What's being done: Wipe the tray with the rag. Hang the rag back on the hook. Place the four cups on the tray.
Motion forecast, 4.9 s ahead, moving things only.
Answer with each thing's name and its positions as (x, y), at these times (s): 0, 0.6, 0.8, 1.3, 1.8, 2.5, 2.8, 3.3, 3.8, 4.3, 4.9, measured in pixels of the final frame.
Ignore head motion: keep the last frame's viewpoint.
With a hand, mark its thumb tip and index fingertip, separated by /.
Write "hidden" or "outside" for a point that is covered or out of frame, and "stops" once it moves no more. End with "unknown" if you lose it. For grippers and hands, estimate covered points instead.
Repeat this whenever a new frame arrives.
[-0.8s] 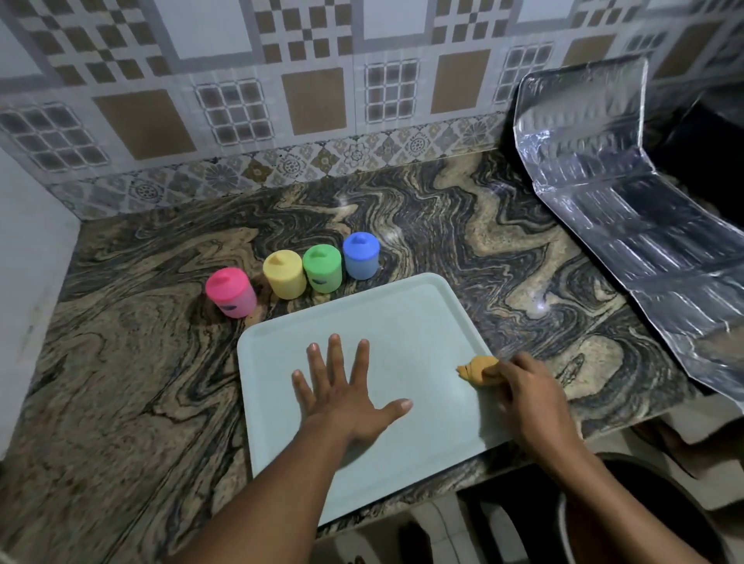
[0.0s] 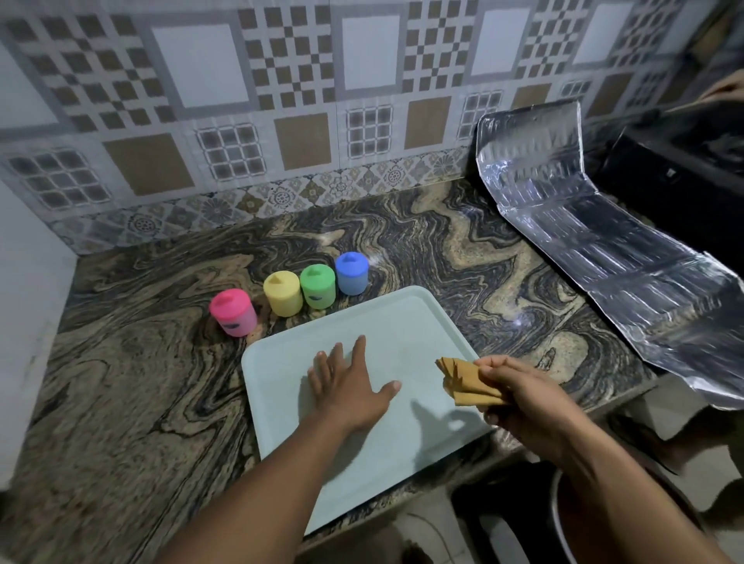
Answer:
yellow-brown rag: (470, 383) (392, 331) (392, 318) (401, 253) (343, 230) (70, 159) outside hidden outside hidden hidden
left hand: (399, 382)/(362, 334) (389, 339)/(379, 339) (392, 329)/(368, 332) (397, 256)/(376, 253) (288, 175)/(303, 194) outside outside unknown
right hand: (482, 375)/(473, 369) (396, 322)/(390, 327) (383, 293)/(374, 324) (391, 218)/(380, 255) (354, 211)/(355, 220) (74, 73)/(77, 86) outside unknown

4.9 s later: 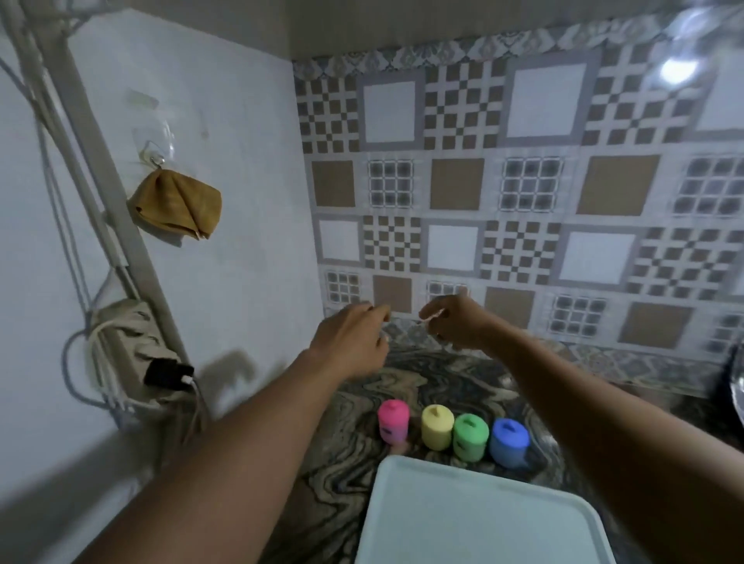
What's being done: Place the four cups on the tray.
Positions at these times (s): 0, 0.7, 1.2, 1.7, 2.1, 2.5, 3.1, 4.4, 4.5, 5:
pale green tray: (482, 529) (482, 529) (482, 529) (482, 529) (482, 529) (482, 529) (482, 529) (479, 497) (476, 476) (471, 407)
pink lidded cup: (393, 421) (393, 421) (402, 405) (411, 464) (415, 431) stops
yellow lidded cup: (437, 427) (437, 427) (429, 403) (445, 463) (450, 414) stops
green lidded cup: (470, 437) (470, 437) (470, 437) (470, 437) (470, 437) (481, 435) (532, 512) (508, 437) stops
blue lidded cup: (509, 443) (509, 443) (509, 443) (509, 443) (509, 443) (508, 440) (565, 511) (544, 444) stops
left hand: (387, 333)/(388, 312) (403, 438)/(412, 388) (409, 437)/(407, 406) (413, 515)/(426, 467) (449, 438)/(450, 399) (478, 453)/(486, 421) (530, 535)/(536, 488) (455, 544)/(450, 488) (451, 521)/(449, 470) (449, 439)/(450, 407)
right hand: (433, 325)/(421, 320) (428, 440)/(427, 393) (422, 432)/(436, 395) (450, 523)/(454, 471) (520, 445)/(523, 420) (500, 452)/(507, 418) (554, 534)/(564, 489) (495, 536)/(519, 506) (490, 514)/(515, 486) (480, 435)/(504, 419)

